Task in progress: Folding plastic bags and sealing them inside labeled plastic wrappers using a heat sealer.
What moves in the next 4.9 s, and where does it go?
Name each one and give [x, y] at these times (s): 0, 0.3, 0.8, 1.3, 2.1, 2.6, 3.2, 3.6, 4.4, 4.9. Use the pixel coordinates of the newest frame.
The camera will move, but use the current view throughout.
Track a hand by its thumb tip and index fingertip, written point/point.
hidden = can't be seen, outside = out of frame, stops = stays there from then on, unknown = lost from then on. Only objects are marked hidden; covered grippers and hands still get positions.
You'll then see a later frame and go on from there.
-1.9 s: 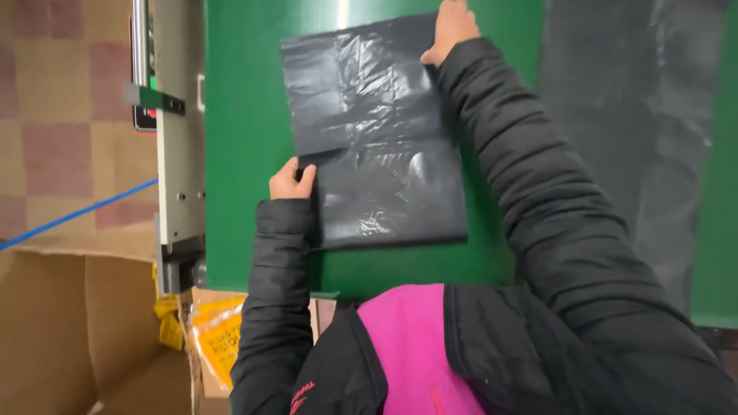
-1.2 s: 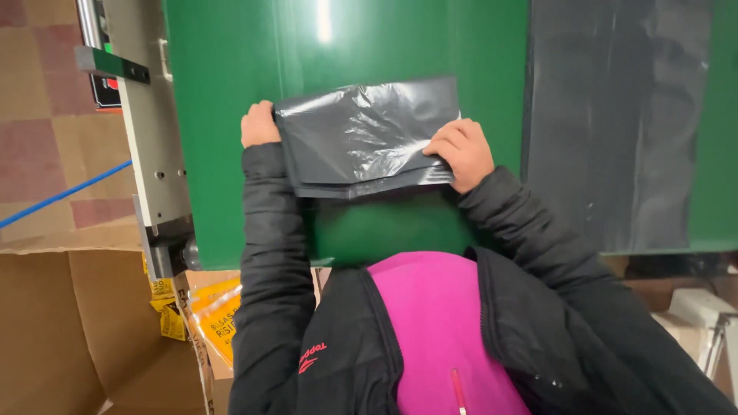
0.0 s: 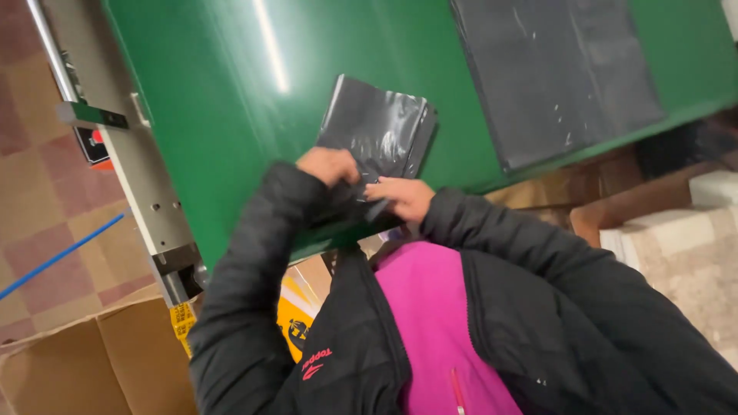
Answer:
black plastic bag: [375, 136] [379, 135] [346, 138] stops
black plastic bag: [556, 69] [556, 69] [514, 60] [524, 54] [473, 33] [493, 74] [498, 58] [486, 67] [540, 88] [506, 53]
left hand: [354, 165]/[352, 177] [331, 129]/[316, 139] [530, 186]/[538, 154] [530, 153]/[531, 145] [448, 17]/[442, 16] [429, 27]/[417, 34] [533, 40]/outside [484, 121]/[475, 83] [535, 37]/[510, 28] [395, 188]/[387, 190]
right hand: [389, 205]/[370, 197] [430, 150]/[418, 148] [618, 113]/[649, 104] [708, 69]/[706, 42] outside [616, 30]/[617, 3] [507, 22]/outside [539, 62]/[551, 11] [623, 87]/[614, 85] [516, 50]/[515, 46]

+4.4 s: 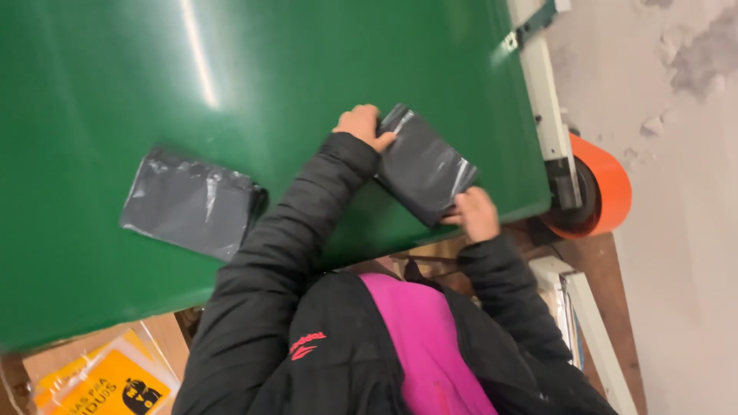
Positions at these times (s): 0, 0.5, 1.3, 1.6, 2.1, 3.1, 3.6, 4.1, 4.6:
black plastic bag: [424, 165] [360, 153] [374, 148] [371, 161] [394, 225] [345, 227] [351, 226] hidden hidden
yellow labeled plastic wrapper: [104, 386] [104, 386] [125, 404] outside [274, 126] [314, 152] [348, 157] [343, 141] [326, 138]
left hand: [395, 133]/[377, 120] [215, 277]/[209, 278] [137, 378]/[142, 376] outside [325, 158]/[327, 155] [297, 195]/[284, 182] [308, 193]/[300, 194] [270, 194]/[276, 200] [139, 232]/[105, 225]
right hand: [467, 192]/[464, 186] [375, 144]/[377, 139] [393, 145]/[401, 149] [387, 157]/[396, 151] [423, 214]/[418, 193] [372, 166]/[379, 164] [383, 187]/[383, 192] [408, 126]/[407, 136] [195, 207]/[179, 168]

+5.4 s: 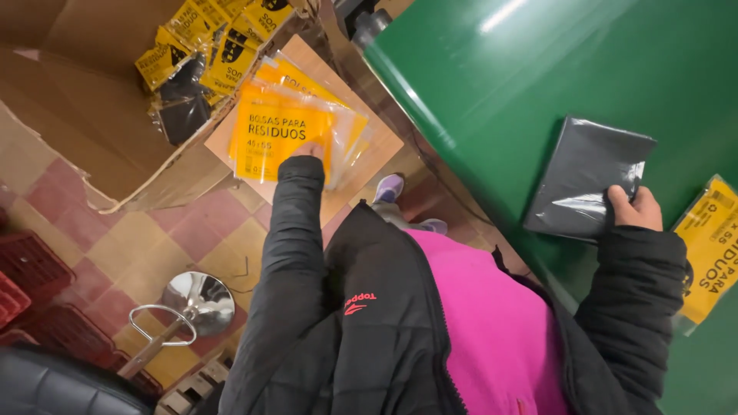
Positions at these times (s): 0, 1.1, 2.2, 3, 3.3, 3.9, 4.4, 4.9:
black plastic bag: [590, 180] [578, 250] [524, 217] hidden hidden hidden hidden hidden
yellow labeled plastic wrapper: [708, 251] [708, 251] [708, 251] [708, 251] [681, 260] [679, 251] [579, 356] outside
yellow labeled plastic wrapper: [286, 136] [672, 122] [622, 152] outside outside [734, 260] outside outside
left hand: [321, 145]/[319, 146] [611, 174]/[612, 170] [532, 164]/[529, 157] [654, 240]/[659, 227] [720, 266]/outside [694, 282]/outside [727, 410]/outside outside
right hand: [611, 188]/[618, 194] [624, 279]/[634, 256] [602, 215]/[595, 219] [726, 301]/[721, 299] [682, 296]/[675, 297] [663, 292]/[665, 294] outside outside

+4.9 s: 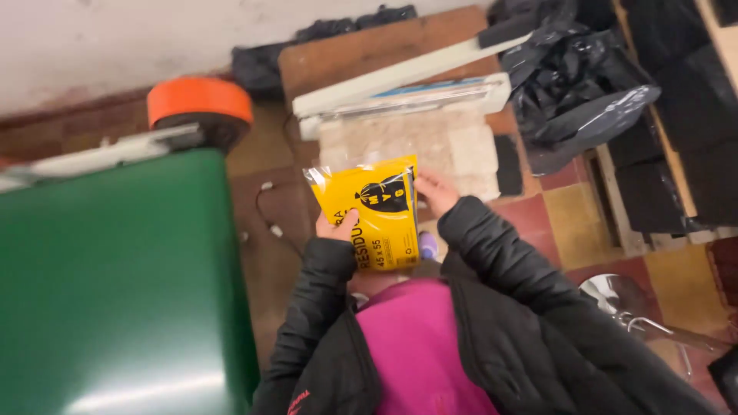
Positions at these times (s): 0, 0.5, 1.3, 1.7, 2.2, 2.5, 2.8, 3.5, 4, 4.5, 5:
yellow labeled plastic wrapper: [386, 213] [443, 160] [445, 135] stops
yellow labeled plastic wrapper: [367, 216] [395, 203] [374, 157] [373, 152] [376, 136] stops
white heat sealer arm with black handle: [415, 69] [415, 69] [415, 69] [415, 69] [425, 48] [400, 89] [397, 92] [395, 91] stops
left hand: [355, 206]/[348, 189] [360, 175]/[356, 176] [335, 120]/[329, 126] [331, 117]/[325, 123] [380, 121]/[360, 107] [435, 129]/[407, 104] [432, 127]/[407, 106] [393, 139]/[367, 117] [396, 145]/[363, 122] [395, 152]/[360, 131] [395, 152]/[360, 131]
right hand: [416, 178]/[407, 169] [458, 135]/[455, 133] [467, 103]/[468, 109] [470, 98]/[473, 102] [459, 47]/[466, 33] [444, 68]/[457, 58] [442, 76]/[452, 68] stops

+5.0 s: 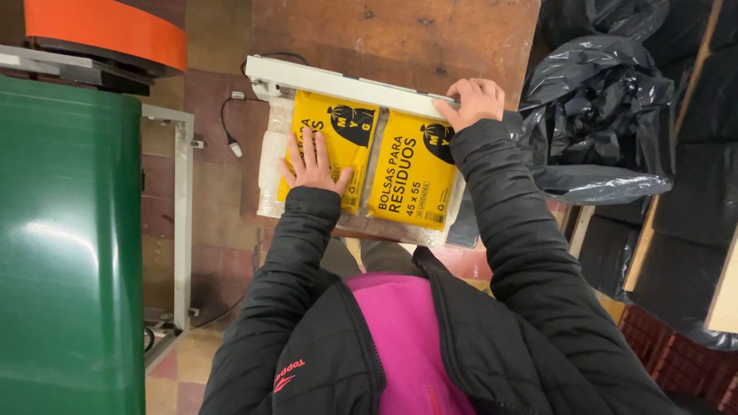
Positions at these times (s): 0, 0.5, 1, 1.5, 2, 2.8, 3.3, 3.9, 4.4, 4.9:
yellow labeled plastic wrapper: [415, 169] [415, 169] [415, 169] [415, 169] [415, 169] [415, 165] [437, 209] outside outside hidden
yellow labeled plastic wrapper: [329, 150] [328, 151] [329, 151] [328, 152] [328, 157] [341, 149] [297, 224] outside outside hidden
white heat sealer arm with black handle: [377, 95] [375, 94] [376, 94] [377, 94] [379, 100] [404, 91] [404, 91] hidden hidden hidden
left hand: [349, 170]/[317, 134] [349, 170]/[316, 134] [349, 170]/[316, 135] [349, 170]/[317, 134] [348, 175]/[317, 135] [325, 139]/[308, 129] [290, 243]/[268, 239] outside outside outside
right hand: [437, 103]/[451, 96] [437, 103]/[451, 97] [437, 104]/[450, 98] [438, 103]/[451, 98] [436, 104]/[451, 98] [440, 152]/[458, 151] [458, 207]/[455, 184] outside outside [256, 350]/[248, 343]

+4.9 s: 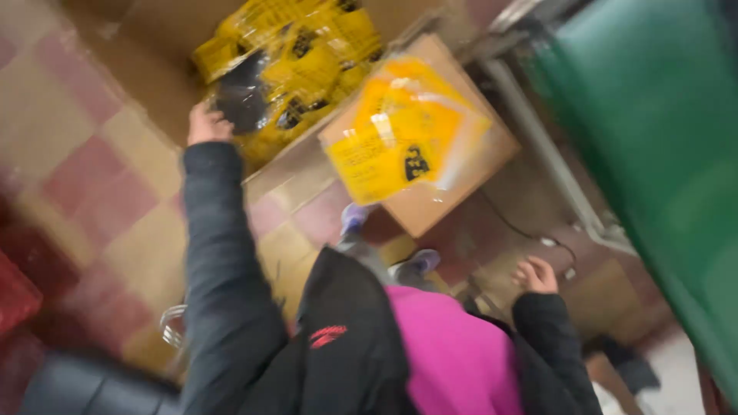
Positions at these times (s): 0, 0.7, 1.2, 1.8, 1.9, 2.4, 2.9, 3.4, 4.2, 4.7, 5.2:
black plastic bag: hidden outside outside outside outside outside outside outside [725, 162] outside outside
left hand: [199, 103]/[211, 101] [684, 145]/[719, 112] [669, 128]/[707, 86] outside outside outside/[731, 1] [673, 8]/[676, 6] [680, 115]/[679, 109] outside [728, 311]/outside outside
right hand: [525, 264]/[531, 256] [726, 185]/[702, 175] [710, 111]/[684, 122] outside outside outside outside [710, 146]/outside outside outside outside

